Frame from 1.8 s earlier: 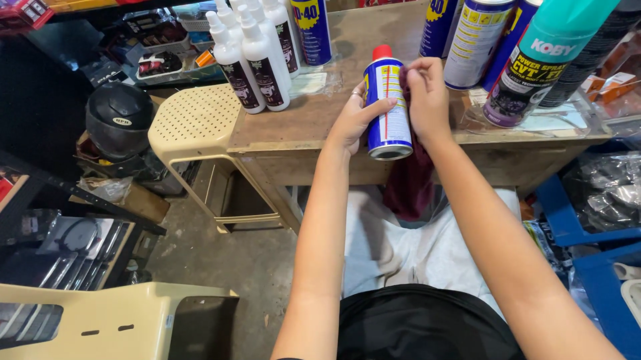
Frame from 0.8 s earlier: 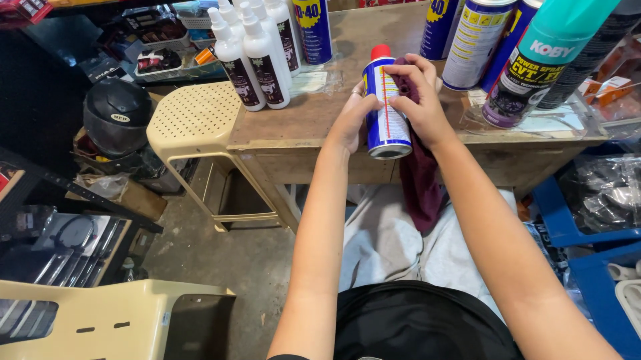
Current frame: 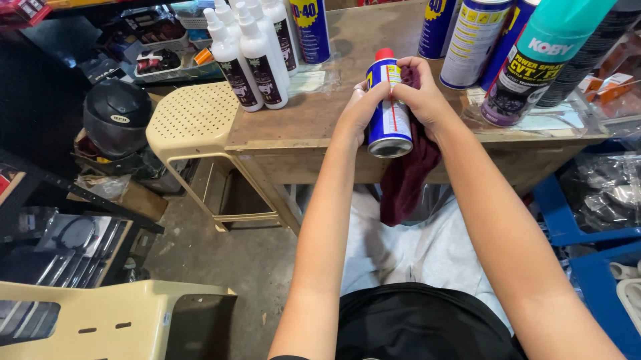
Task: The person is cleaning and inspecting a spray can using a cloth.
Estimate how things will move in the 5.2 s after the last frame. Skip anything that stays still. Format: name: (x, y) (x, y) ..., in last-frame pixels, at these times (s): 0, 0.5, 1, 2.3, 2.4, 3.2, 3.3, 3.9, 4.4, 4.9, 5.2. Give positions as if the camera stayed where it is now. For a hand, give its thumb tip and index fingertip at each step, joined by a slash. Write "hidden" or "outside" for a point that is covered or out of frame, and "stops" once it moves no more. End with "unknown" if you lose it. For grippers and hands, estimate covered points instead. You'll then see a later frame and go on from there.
blue WD-40 spray can with red cap: (388, 104) (387, 104) (389, 103) (387, 102) (387, 102) (388, 102) (388, 102) (390, 104) (390, 102) (384, 123) (381, 107)
maroon cloth: (409, 168) (411, 167) (422, 167) (417, 162) (416, 162) (426, 165) (424, 166) (416, 164) (417, 163) (415, 172) (420, 183)
left hand: (386, 85)/(374, 82) (386, 88)/(373, 79) (383, 89)/(377, 76) (372, 86)/(377, 74) (383, 93)/(373, 77) (386, 100)/(381, 75) (386, 100)/(380, 76) (388, 92)/(384, 78) (375, 79)/(380, 82) (366, 95)/(373, 94) (364, 89)/(370, 78)
right hand: (393, 91)/(398, 64) (397, 95)/(399, 64) (406, 97)/(408, 65) (403, 98)/(408, 67) (402, 99)/(408, 67) (403, 99)/(408, 67) (404, 99)/(409, 66) (400, 99)/(412, 70) (402, 95)/(408, 67) (400, 47)/(403, 18) (366, 87)/(371, 57)

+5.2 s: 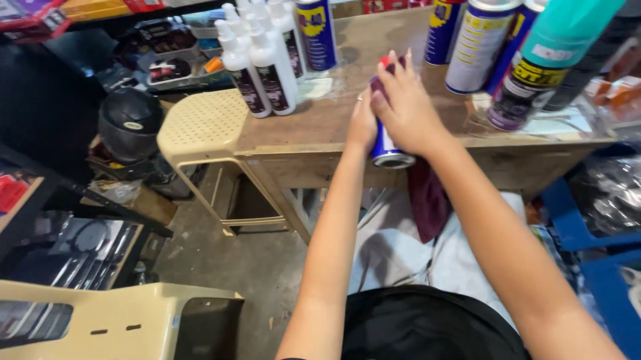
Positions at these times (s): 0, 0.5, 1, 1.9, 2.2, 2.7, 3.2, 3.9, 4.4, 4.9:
blue WD-40 spray can with red cap: (389, 115) (396, 108) (388, 110) (388, 110) (389, 111) (390, 111) (389, 111) (377, 102) (386, 107) (403, 108)
maroon cloth: (427, 190) (383, 196) (394, 173) (407, 177) (418, 177) (413, 177) (407, 177) (406, 173) (416, 173) (429, 172)
left hand: (371, 97)/(378, 86) (379, 90)/(384, 89) (372, 87)/(382, 85) (393, 87)/(383, 89) (389, 88)/(381, 89) (400, 101)/(377, 88) (399, 102)/(373, 88) (387, 88)/(347, 89) (401, 95)/(370, 85) (398, 105)/(387, 85)
right hand: (374, 95)/(378, 66) (366, 163)/(389, 115) (363, 90)/(389, 62) (397, 85)/(400, 72) (399, 87)/(401, 76) unknown

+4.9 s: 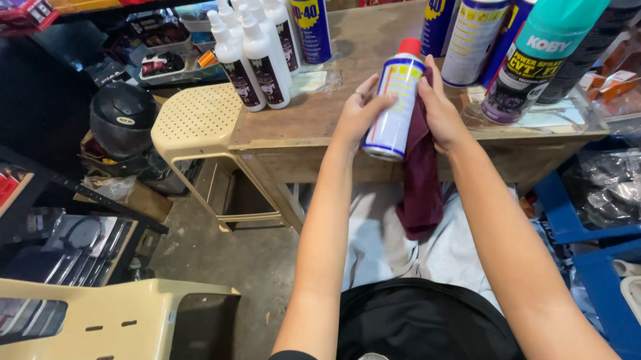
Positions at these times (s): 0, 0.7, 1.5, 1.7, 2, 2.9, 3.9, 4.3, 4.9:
blue WD-40 spray can with red cap: (395, 102) (385, 95) (380, 100) (379, 101) (373, 103) (379, 104) (384, 101) (389, 111) (383, 103)
maroon cloth: (421, 165) (417, 165) (409, 165) (410, 166) (396, 185) (409, 182) (415, 177) (411, 179) (389, 204)
left hand: (389, 99)/(378, 79) (379, 88)/(371, 80) (375, 84)/(376, 86) (373, 83)/(376, 85) (374, 85)/(371, 85) (366, 87)/(369, 83) (381, 94)/(387, 88) (393, 94)/(399, 104) (380, 92)/(392, 98)
right hand: (423, 81)/(428, 60) (415, 87)/(406, 65) (409, 91)/(397, 71) (402, 93)/(394, 69) (376, 107)/(382, 72) (399, 76)/(411, 60) (412, 82)/(417, 66) (425, 74)/(430, 65) (351, 127)/(378, 81)

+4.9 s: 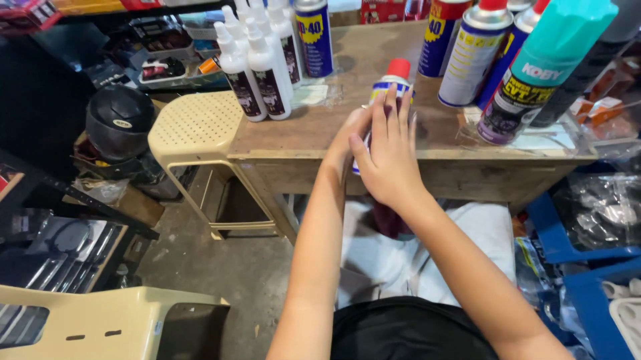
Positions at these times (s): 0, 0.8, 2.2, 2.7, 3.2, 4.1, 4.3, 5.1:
blue WD-40 spray can with red cap: (384, 115) (360, 112) (387, 100) (357, 103) (381, 91) (351, 100) (353, 94) (364, 92)
maroon cloth: (388, 215) (402, 199) (397, 212) (405, 175) (413, 178) (405, 171) (413, 184) (408, 177)
left hand: (381, 104)/(393, 110) (340, 81)/(362, 84) (361, 94)/(372, 83) (330, 88)/(347, 87) (413, 120)/(363, 71) (333, 84)/(360, 94) (338, 86)/(361, 93) (370, 95)/(369, 100)
right hand: (351, 137)/(379, 94) (388, 117)/(381, 98) (342, 159)/(350, 108) (392, 115)/(403, 88) (416, 101)/(396, 97) (414, 114)/(411, 114) (328, 148)/(343, 126) (420, 134)/(409, 128)

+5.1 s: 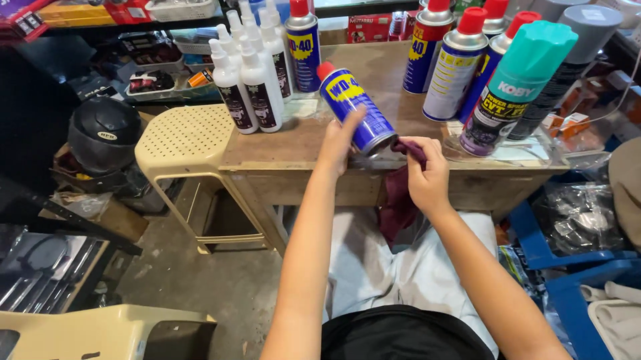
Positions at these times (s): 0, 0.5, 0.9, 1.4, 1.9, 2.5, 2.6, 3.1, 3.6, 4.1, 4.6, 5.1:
blue WD-40 spray can with red cap: (356, 109) (348, 118) (349, 121) (377, 126) stops
maroon cloth: (399, 190) (410, 197) (407, 202) (408, 211) (408, 211) (409, 210) (410, 213) (415, 212) (411, 213) stops
left hand: (362, 112)/(360, 116) (332, 99)/(353, 112) (333, 100)/(354, 113) (395, 109)/(377, 127) (374, 107)/(379, 126) stops
right hand: (410, 149)/(400, 143) (403, 154)/(397, 150) (402, 156)/(396, 153) (404, 158)/(400, 152) (398, 162)/(399, 158) (393, 159)/(400, 159) (392, 151)/(400, 158) stops

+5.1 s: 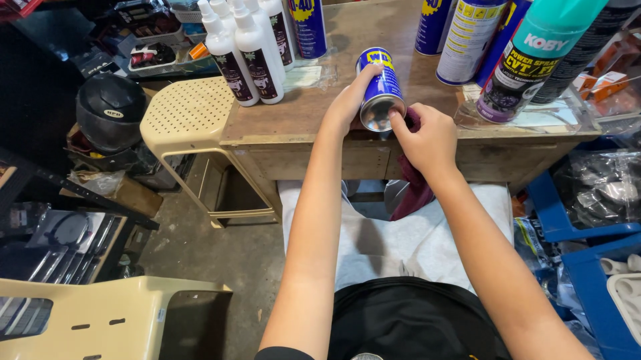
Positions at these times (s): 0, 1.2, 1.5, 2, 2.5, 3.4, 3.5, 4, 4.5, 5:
blue WD-40 spray can with red cap: (380, 89) (368, 82) (368, 82) (369, 82) (367, 83) (364, 71) (363, 70) (377, 85) (383, 93) (367, 63)
maroon cloth: (413, 182) (414, 182) (419, 182) (419, 181) (417, 184) (415, 181) (415, 179) (427, 148) (442, 152) (402, 160)
left hand: (375, 66)/(384, 88) (356, 55)/(373, 78) (356, 55)/(372, 77) (355, 56)/(372, 76) (353, 57)/(374, 79) (370, 66)/(376, 73) (374, 73)/(375, 70) (386, 124)/(381, 94) (385, 131)/(393, 101) (390, 93)/(354, 67)
right hand: (395, 116)/(404, 124) (397, 114)/(405, 122) (397, 114)/(404, 121) (398, 115)/(405, 121) (398, 115)/(406, 121) (404, 114)/(406, 120) (403, 114)/(406, 119) (436, 73)/(430, 80) (413, 6)/outside (397, 80)/(385, 92)

